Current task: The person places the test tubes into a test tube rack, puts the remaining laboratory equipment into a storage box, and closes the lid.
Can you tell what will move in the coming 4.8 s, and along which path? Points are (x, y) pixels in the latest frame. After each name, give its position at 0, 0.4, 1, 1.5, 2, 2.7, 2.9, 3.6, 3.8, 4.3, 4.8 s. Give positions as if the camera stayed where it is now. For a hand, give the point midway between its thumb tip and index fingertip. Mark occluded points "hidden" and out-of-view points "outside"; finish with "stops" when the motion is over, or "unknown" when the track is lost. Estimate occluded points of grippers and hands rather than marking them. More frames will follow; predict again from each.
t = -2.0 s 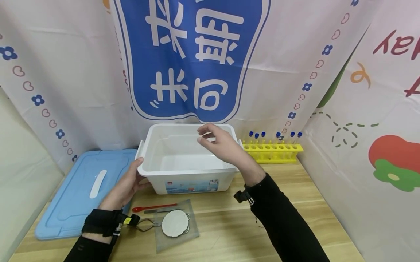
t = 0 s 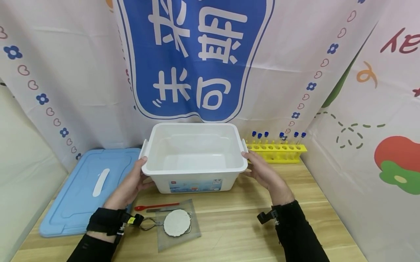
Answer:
wire gauze square with white center: (178, 223) (178, 223) (178, 223) (178, 223) (178, 223) (180, 222) (181, 221) (181, 215) (183, 211) (187, 206) (195, 196)
left hand: (145, 156) (145, 156) (137, 161) (146, 187) (156, 205) (176, 239) (174, 237) (176, 230) (174, 225) (171, 206) (178, 195)

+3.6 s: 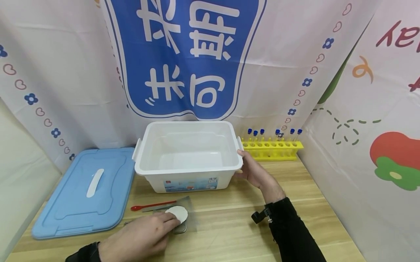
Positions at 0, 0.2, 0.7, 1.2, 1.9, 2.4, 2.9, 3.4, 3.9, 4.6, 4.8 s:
wire gauze square with white center: (176, 215) (178, 211) (181, 206) (188, 196) (200, 163) (206, 140) (205, 133) (205, 136) (205, 142) (205, 146) (206, 146)
left hand: (170, 230) (168, 226) (165, 206) (170, 196) (180, 161) (191, 134) (193, 124) (196, 126) (196, 135) (197, 134) (199, 133)

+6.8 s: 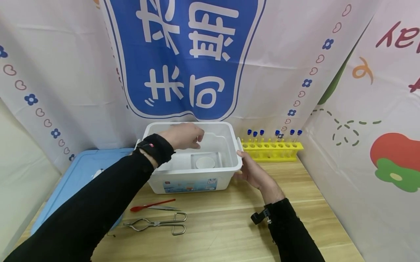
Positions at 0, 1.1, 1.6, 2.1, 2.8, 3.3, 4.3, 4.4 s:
metal crucible tongs: (156, 223) (156, 223) (156, 223) (156, 223) (156, 223) (156, 223) (167, 224) (167, 224)
left hand: (194, 146) (177, 153) (171, 159) (168, 172) (169, 206) (166, 219) (158, 224) (158, 224)

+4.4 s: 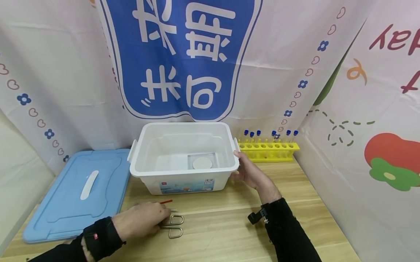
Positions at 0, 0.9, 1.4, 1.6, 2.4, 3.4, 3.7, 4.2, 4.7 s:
metal crucible tongs: (164, 226) (167, 228) (167, 226) (169, 225) (171, 221) (177, 190) (174, 181) (172, 163) (176, 149)
left hand: (155, 225) (159, 226) (158, 226) (159, 225) (165, 222) (175, 192) (175, 183) (171, 165) (177, 149)

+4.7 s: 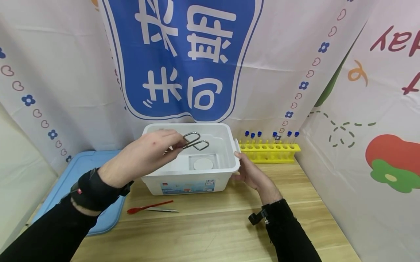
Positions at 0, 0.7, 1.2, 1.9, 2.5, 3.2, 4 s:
metal crucible tongs: (177, 149) (176, 153) (174, 160) (177, 166) (179, 169) (176, 170) hidden
left hand: (178, 150) (177, 155) (175, 159) (176, 165) (177, 168) (173, 175) (172, 162)

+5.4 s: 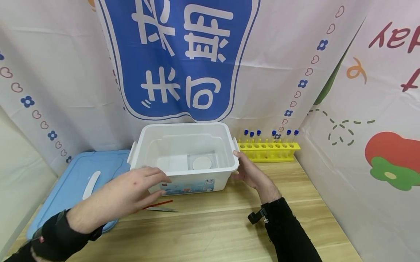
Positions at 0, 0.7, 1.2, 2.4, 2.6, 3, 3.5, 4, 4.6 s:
red plastic lab spoon: (152, 206) (152, 206) (152, 206) (155, 205) (155, 205) (158, 208) (160, 208) (167, 204) (181, 196)
left hand: (164, 189) (167, 207) (163, 212) (142, 206) (143, 206) (145, 209) (148, 209) (155, 205) (168, 196)

